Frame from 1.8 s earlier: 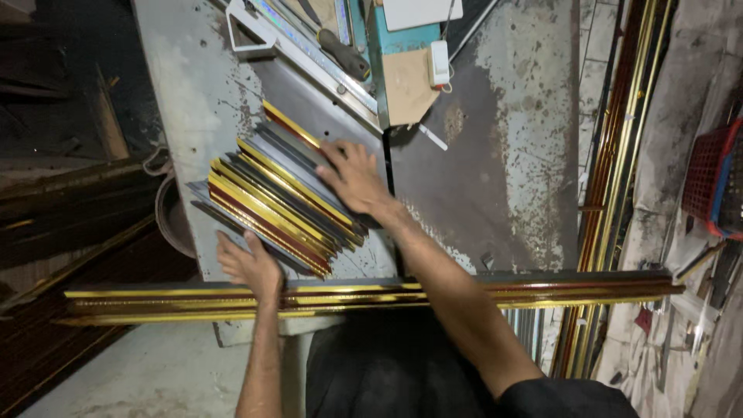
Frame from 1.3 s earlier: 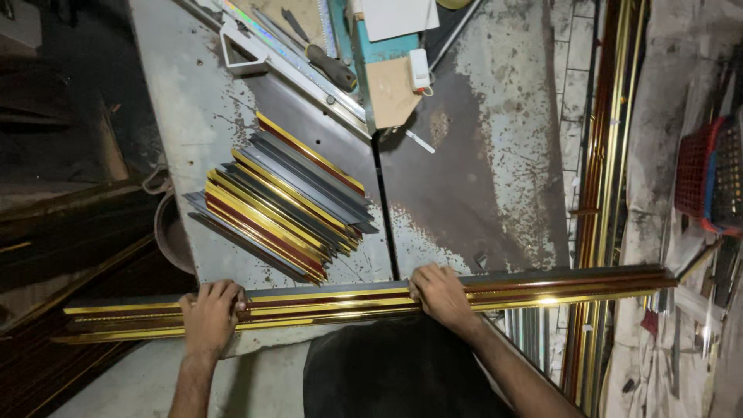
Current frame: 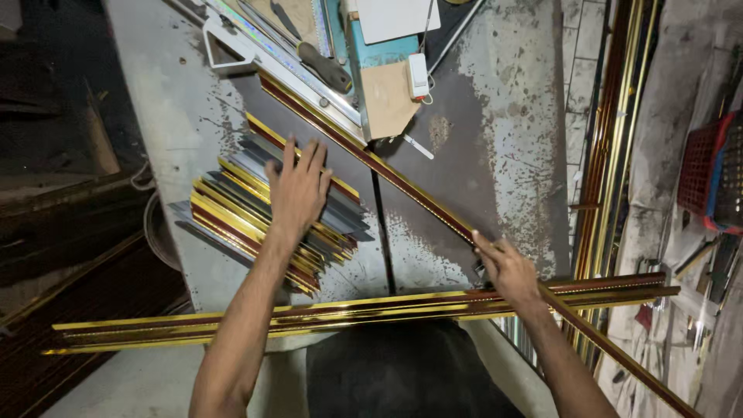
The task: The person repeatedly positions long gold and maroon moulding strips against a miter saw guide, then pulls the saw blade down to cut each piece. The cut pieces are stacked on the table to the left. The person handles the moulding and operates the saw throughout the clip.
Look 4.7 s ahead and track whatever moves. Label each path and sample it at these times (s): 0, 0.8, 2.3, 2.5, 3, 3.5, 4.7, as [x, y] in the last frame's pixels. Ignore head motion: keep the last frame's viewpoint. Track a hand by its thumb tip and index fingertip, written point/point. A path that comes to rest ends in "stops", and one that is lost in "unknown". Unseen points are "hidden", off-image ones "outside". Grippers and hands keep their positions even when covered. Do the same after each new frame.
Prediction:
gold and maroon moulding strip: [476, 240] [532, 253] [419, 181] [403, 159] [426, 192] [373, 129] [308, 77]
left hand: [330, 173]/[322, 146] [323, 150]/[311, 127] [345, 151]/[339, 120] [336, 123]/[332, 101] [330, 151]/[318, 125] [333, 118]/[329, 94] [320, 112]/[314, 86]
right hand: [483, 260]/[477, 238] [539, 270]/[539, 251] [439, 207]/[436, 188] [498, 245]/[502, 217] [485, 242]/[487, 225] [468, 206]/[474, 195] [485, 199]/[481, 189]

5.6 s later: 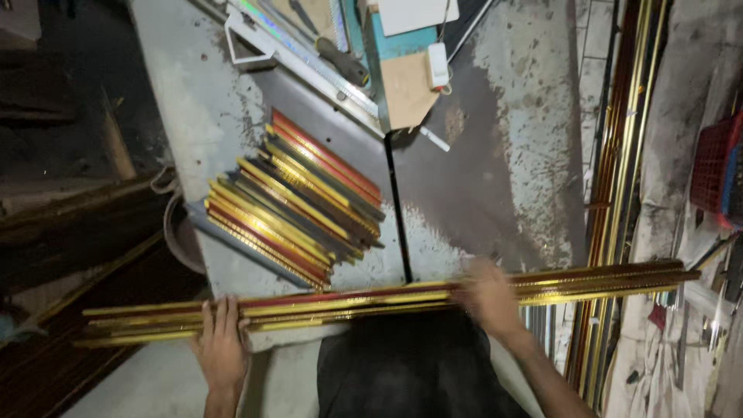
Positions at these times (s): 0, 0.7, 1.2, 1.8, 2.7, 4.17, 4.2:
bundle of long gold and maroon moulding strips: [383, 303] [386, 315] [391, 287] stops
gold and maroon moulding strip: hidden [385, 309] [410, 282] [483, 232] [536, 259] [403, 147] [403, 145]
left hand: [240, 319]/[230, 293] [240, 334]/[249, 304] [362, 260]/[368, 254] [350, 158]/[343, 125] [343, 145]/[328, 120] [340, 123]/[339, 95] [339, 119]/[338, 91]
right hand: [467, 288]/[471, 267] [434, 312]/[442, 297] [497, 326]/[484, 296] [504, 263]/[490, 238] [526, 266]/[526, 248] [506, 240]/[510, 210] [518, 247]/[526, 217]

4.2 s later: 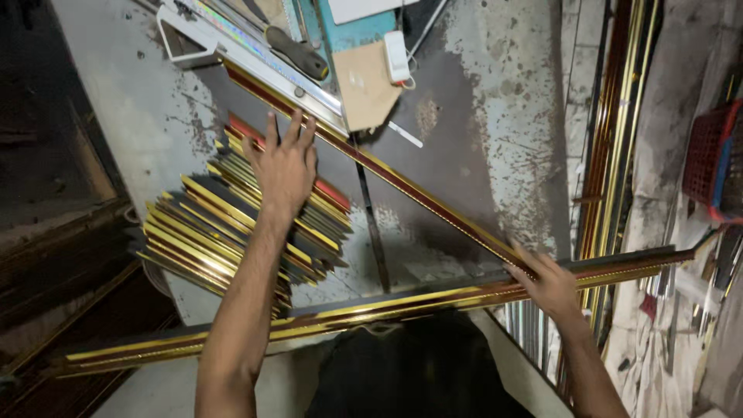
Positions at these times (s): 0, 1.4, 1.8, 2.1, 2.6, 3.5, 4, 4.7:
stack of short gold and maroon moulding pieces: [241, 223] [241, 223] [241, 223] [241, 223] [241, 223] [232, 239] [232, 251] [238, 249]
gold and maroon moulding strip: [383, 172] [418, 211] [330, 152] [293, 117] [286, 137] hidden hidden hidden
left hand: [312, 149]/[309, 119] [315, 180]/[302, 154] [338, 182]/[318, 148] [300, 145]/[289, 111] [303, 156]/[289, 129] [187, 292]/[182, 290] [202, 287]/[189, 286] [211, 280]/[193, 285]
right hand: [507, 270]/[514, 241] [477, 231]/[474, 226] [399, 189]/[399, 181] [466, 210]/[461, 197] [425, 238]/[434, 211] [271, 203]/[293, 158] [234, 233]/[255, 182] [232, 228]/[249, 174]

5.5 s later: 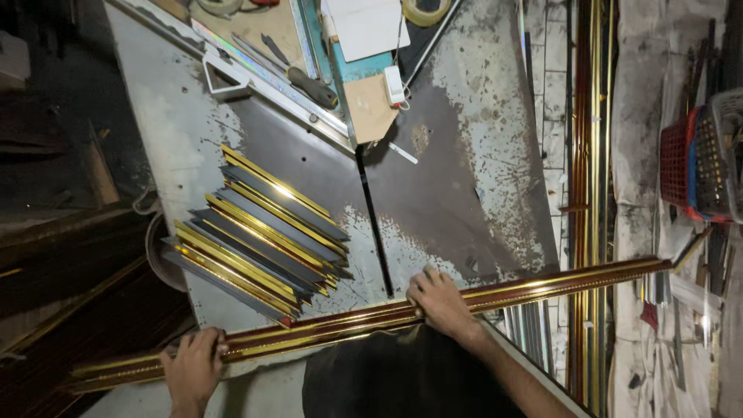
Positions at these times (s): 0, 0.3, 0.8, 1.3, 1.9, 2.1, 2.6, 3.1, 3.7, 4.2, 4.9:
bundle of long gold and maroon moulding strips: [374, 322] [353, 323] [382, 296] stops
gold and maroon moulding strip: [374, 313] [342, 316] [502, 269] [459, 231] [527, 282] [511, 285] [438, 199] [470, 233] [465, 227] [385, 191] [430, 209]
left hand: [217, 354]/[218, 337] [224, 343]/[219, 333] [322, 240]/[310, 224] [331, 170]/[320, 143] [331, 196]/[312, 177] [330, 198]/[316, 174] [314, 142]/[306, 113] [314, 173]/[300, 147] [324, 161]/[314, 142] [333, 187]/[322, 159] [318, 193]/[309, 174]
right hand: [417, 308]/[412, 297] [450, 318]/[462, 307] [519, 290]/[499, 266] [486, 266]/[475, 242] [542, 300]/[542, 290] [512, 296]/[503, 280] [522, 263]/[520, 242] [498, 261]/[497, 245] [531, 281]/[537, 262] [453, 246]/[452, 229] [468, 234]/[470, 228]

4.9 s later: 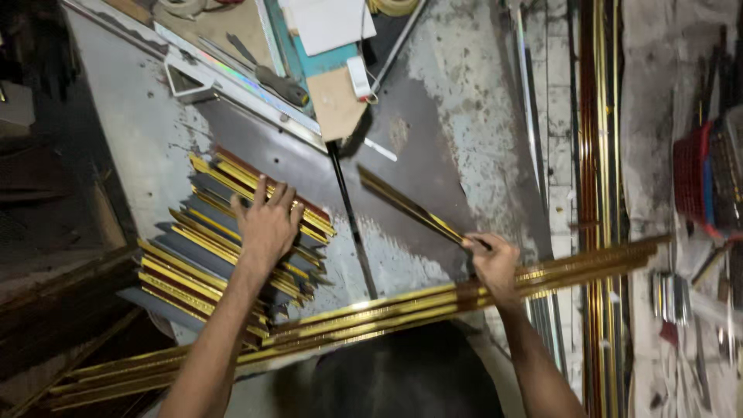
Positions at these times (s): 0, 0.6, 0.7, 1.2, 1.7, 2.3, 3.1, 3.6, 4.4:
stack of short gold and maroon moulding pieces: [225, 248] [225, 248] [225, 248] [225, 248] [225, 248] [225, 248] [225, 248] [259, 241] [265, 243]
bundle of long gold and maroon moulding strips: [366, 318] [366, 318] [366, 318] [366, 318] [366, 318] [375, 328] [378, 325] [380, 324] [375, 336]
gold and maroon moulding strip: [420, 211] [300, 160] [290, 141] hidden hidden hidden hidden hidden hidden
gold and maroon moulding strip: hidden hidden hidden hidden hidden hidden [417, 319] [418, 322] [436, 291]
left hand: [299, 200]/[290, 180] [318, 189]/[309, 162] [298, 163]/[293, 144] [294, 170]/[282, 152] [275, 296]/[266, 279] [217, 383]/[213, 362] [248, 321]/[214, 314] [246, 306]/[206, 295] [217, 311]/[205, 315]
right hand: [462, 237]/[464, 231] [365, 182]/[375, 182] [411, 181]/[417, 176] [487, 219]/[502, 208] [452, 208]/[455, 200] [469, 312]/[470, 301] [440, 322]/[429, 304] [435, 323]/[433, 312] [518, 308]/[496, 301]

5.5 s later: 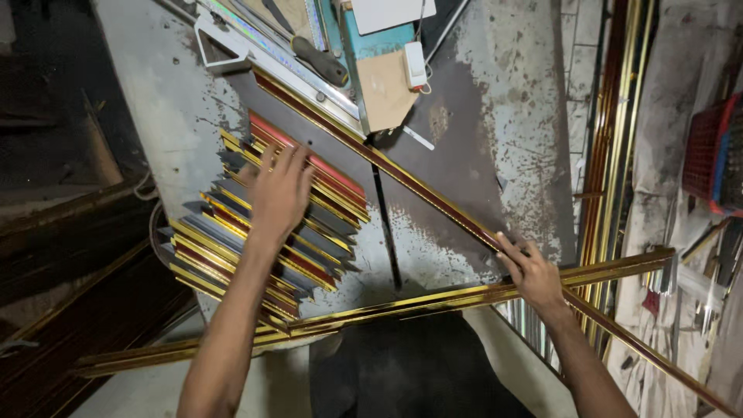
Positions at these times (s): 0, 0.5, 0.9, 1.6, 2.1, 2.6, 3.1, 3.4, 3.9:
gold and maroon moulding strip: [488, 238] [483, 238] [527, 307] [543, 265] [468, 245] [472, 221] [392, 189] [357, 153] [402, 190]
left hand: [308, 169]/[302, 149] [318, 147]/[314, 125] [326, 204]/[314, 180] [333, 139]/[323, 121] [333, 185]/[324, 160] [331, 147]/[322, 121] [338, 183]/[327, 154] [337, 155]/[325, 127] [324, 180]/[315, 150]
right hand: [497, 259]/[496, 235] [548, 296]/[546, 275] [529, 314]/[521, 299] [555, 283]/[563, 261] [488, 272]/[486, 258] [533, 269]/[540, 248] [460, 247]/[462, 229] [450, 226]/[454, 208] [455, 218]/[458, 213]

